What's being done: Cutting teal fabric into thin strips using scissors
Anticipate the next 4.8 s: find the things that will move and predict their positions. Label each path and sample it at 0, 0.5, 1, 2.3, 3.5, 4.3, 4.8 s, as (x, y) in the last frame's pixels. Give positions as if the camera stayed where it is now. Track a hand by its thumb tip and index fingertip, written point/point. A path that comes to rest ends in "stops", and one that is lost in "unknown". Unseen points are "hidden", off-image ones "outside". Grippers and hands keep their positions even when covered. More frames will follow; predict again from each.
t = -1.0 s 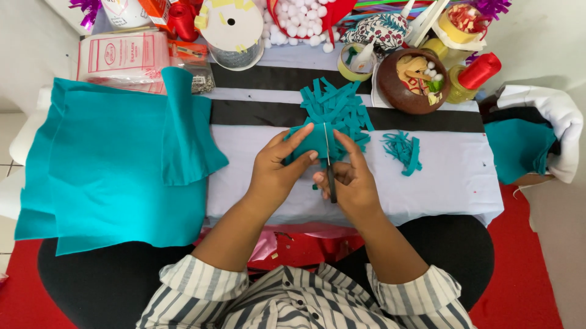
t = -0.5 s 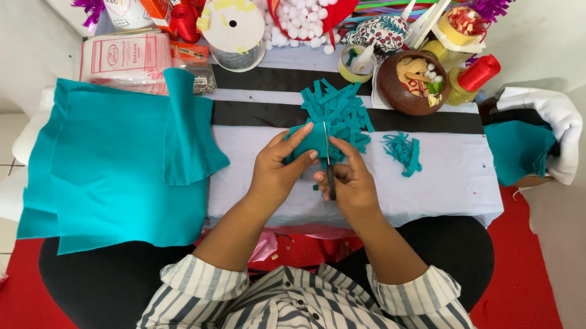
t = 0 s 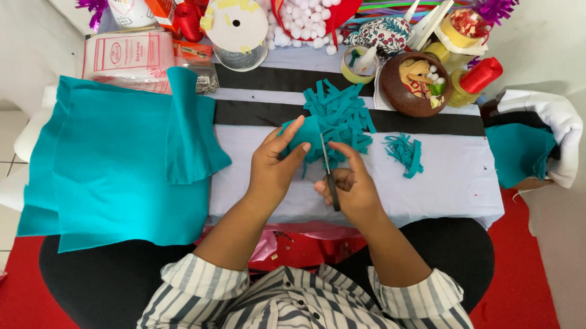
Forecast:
black-handled scissors: (329, 174) (323, 180) (324, 175) (328, 172) (354, 162) (354, 164) (337, 162)
small teal fabric piece: (304, 137) (300, 134) (305, 139) (315, 150) (314, 155) (318, 160) (293, 145)
left hand: (308, 146)/(300, 118) (306, 146)/(296, 118) (314, 151)/(305, 122) (321, 164)/(317, 135) (316, 166)/(320, 137) (321, 170)/(329, 143) (294, 146)/(292, 118)
right hand: (313, 189)/(331, 144) (309, 191)/(321, 156) (310, 188)/(322, 156) (316, 185)/(334, 142) (332, 177)/(355, 139) (332, 172)/(354, 152) (323, 177)/(340, 138)

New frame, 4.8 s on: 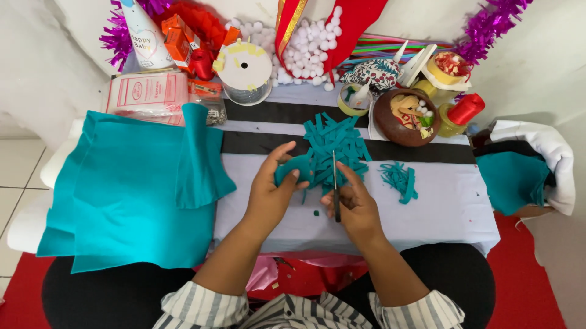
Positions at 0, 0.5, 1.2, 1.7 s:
black-handled scissors: (335, 186) (362, 186) (331, 204) (332, 199)
small teal fabric piece: (294, 170) (326, 197) (299, 160) (309, 167)
left hand: (295, 171)/(293, 145) (324, 198)/(330, 170) (297, 171)/(294, 149) (303, 177)/(303, 156)
right hand: (322, 201)/(338, 164) (337, 199)/(361, 177) (318, 219)/(327, 192) (318, 212)/(325, 193)

